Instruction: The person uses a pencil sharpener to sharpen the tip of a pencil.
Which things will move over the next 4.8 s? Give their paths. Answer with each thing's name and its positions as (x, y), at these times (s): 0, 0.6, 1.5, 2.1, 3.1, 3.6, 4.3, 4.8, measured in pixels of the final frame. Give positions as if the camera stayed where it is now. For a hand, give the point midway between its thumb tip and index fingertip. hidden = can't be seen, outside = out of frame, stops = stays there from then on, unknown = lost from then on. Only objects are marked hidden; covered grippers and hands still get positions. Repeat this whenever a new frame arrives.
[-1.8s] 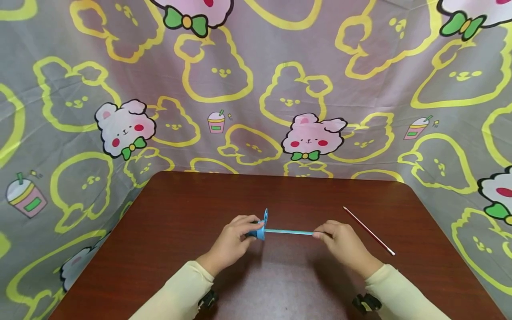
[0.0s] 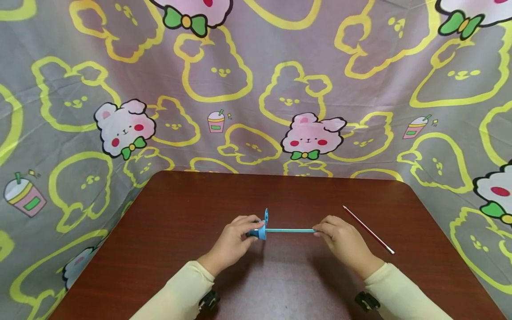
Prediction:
light blue pencil: (292, 231) (291, 232) (299, 230) (304, 225) (321, 220) (329, 224) (338, 230) (343, 233)
right hand: (314, 233) (313, 233) (320, 233) (324, 234) (337, 234) (345, 239) (351, 243) (356, 246)

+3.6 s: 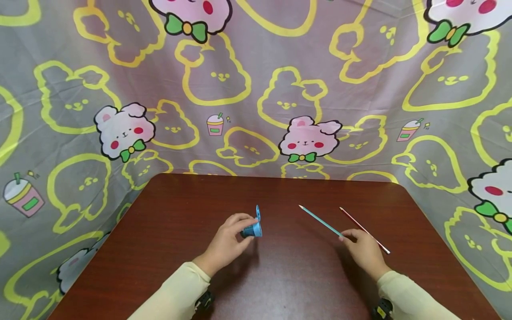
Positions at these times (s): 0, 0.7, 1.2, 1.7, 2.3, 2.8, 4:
light blue pencil: (326, 224) (335, 230) (339, 233) stops
right hand: (341, 238) (347, 243) (352, 246) (354, 247) (354, 249) (354, 249) (351, 241)

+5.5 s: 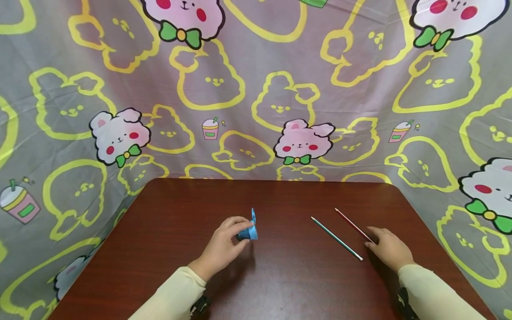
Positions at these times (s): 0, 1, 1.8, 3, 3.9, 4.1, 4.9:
pink and white striped pencil: (361, 231) (360, 231) (360, 231) (354, 221) (336, 222) (332, 222) (317, 226)
right hand: (368, 238) (375, 244) (374, 244) (368, 234) (355, 233) (352, 234) (341, 234)

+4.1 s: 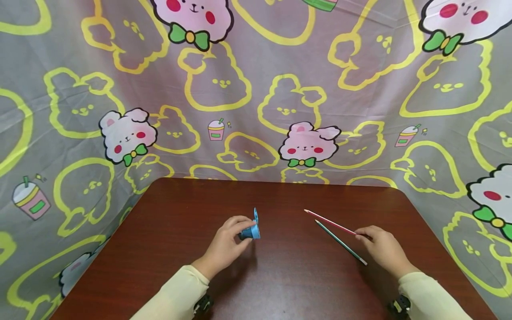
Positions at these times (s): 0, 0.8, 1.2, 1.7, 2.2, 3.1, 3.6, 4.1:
blue pencil sharpener: (252, 232) (254, 233) (254, 234) (257, 236) (260, 237) (261, 240) stops
pink and white striped pencil: (337, 225) (321, 229) (315, 231) (308, 234) (303, 237) (297, 238) stops
left hand: (254, 233) (255, 234) (256, 235) (259, 236) (262, 237) (263, 240) stops
right hand: (357, 238) (345, 238) (339, 239) (333, 241) (329, 241) (323, 240) stops

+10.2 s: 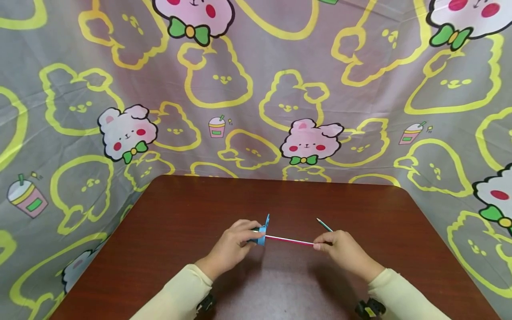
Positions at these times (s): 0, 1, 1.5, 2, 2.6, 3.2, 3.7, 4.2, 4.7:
right hand: (313, 247) (315, 237) (315, 239) (314, 242) (314, 236) (314, 236) (316, 240) (313, 243) (314, 237)

